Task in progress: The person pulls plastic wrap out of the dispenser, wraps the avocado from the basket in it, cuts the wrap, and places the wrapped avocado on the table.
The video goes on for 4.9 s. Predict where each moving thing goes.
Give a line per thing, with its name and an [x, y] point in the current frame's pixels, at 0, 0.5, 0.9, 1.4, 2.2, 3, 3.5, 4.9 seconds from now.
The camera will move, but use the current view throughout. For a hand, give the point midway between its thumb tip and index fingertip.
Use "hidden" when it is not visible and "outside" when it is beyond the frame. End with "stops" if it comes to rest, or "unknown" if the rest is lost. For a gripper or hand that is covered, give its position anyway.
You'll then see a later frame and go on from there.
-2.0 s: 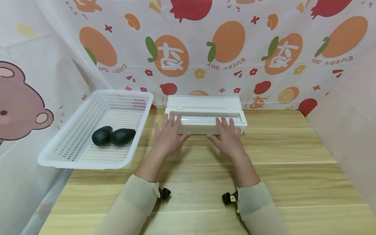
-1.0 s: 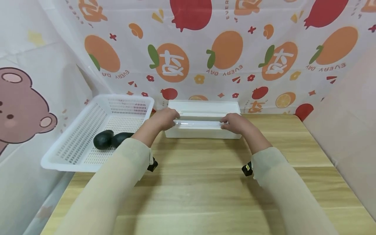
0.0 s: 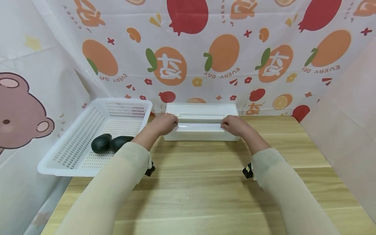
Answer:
clear plastic wrap sheet: [200, 125] [200, 123] [201, 122] [201, 122] [202, 121] [203, 120] [203, 117] [203, 110]
left hand: [166, 126] [166, 121] [167, 118] [167, 117] [167, 115] [165, 112] [165, 105] [163, 91]
right hand: [212, 127] [213, 123] [214, 120] [214, 119] [219, 119] [221, 116] [222, 112] [223, 97]

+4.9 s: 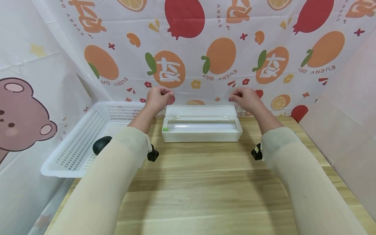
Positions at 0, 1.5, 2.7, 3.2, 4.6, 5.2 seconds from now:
clear plastic wrap sheet: [201, 112] [203, 103] [203, 96] [202, 92] [203, 83] [202, 79]
left hand: [162, 93] [163, 79] [160, 64] [157, 58] [150, 38] [149, 30]
right hand: [221, 98] [227, 83] [229, 68] [229, 61] [236, 39] [238, 31]

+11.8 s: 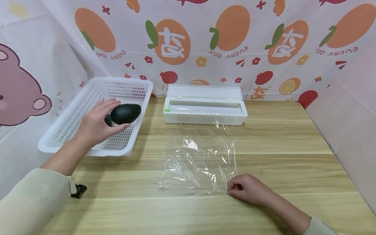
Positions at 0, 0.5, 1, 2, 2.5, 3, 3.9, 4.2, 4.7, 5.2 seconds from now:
dark green avocado: [125, 114] [143, 122] [172, 141] [193, 167] [196, 169] [196, 170] [195, 170] [195, 172] [195, 170] [197, 166]
clear plastic wrap sheet: [199, 159] [199, 158] [200, 159] [201, 156] [201, 156] [202, 155] [201, 153] [201, 152] stops
left hand: [114, 116] [132, 123] [161, 142] [183, 168] [186, 171] [185, 172] [185, 172] [187, 172] [189, 170] [187, 164]
right hand: [219, 195] [219, 194] [219, 194] [219, 194] [219, 195] [215, 187] [197, 186] [198, 178] [199, 173] [192, 169]

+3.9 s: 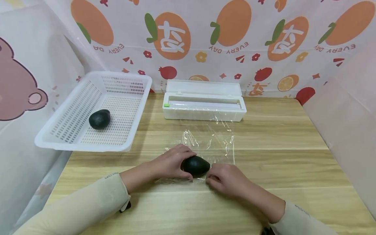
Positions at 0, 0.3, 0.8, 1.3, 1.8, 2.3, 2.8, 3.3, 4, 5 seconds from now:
dark green avocado: [196, 166] [195, 167] [195, 165] [196, 162] [196, 163] [196, 161] [197, 160] [197, 158] [197, 158] [198, 152]
clear plastic wrap sheet: [201, 149] [201, 148] [201, 147] [202, 145] [202, 145] [202, 144] [202, 142] [203, 139] [203, 138] [205, 132]
left hand: [185, 168] [187, 168] [189, 166] [187, 160] [183, 160] [179, 156] [188, 158] [187, 155] [186, 148] [187, 151]
right hand: [197, 182] [197, 174] [198, 169] [192, 165] [189, 161] [188, 158] [192, 151] [186, 160] [186, 156] [188, 144]

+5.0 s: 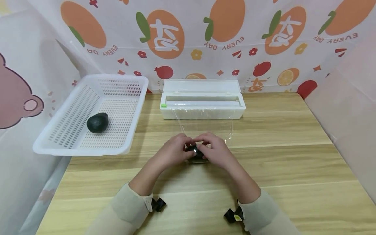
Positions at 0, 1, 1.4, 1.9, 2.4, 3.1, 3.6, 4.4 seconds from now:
dark green avocado: [196, 152] [196, 149] [196, 148] [196, 147] [197, 146] [198, 142] stops
left hand: [185, 151] [184, 150] [183, 148] [181, 147] [185, 145] [185, 141] [188, 143] [187, 139]
right hand: [186, 144] [190, 143] [188, 148] [189, 144] [193, 137] [191, 143] stops

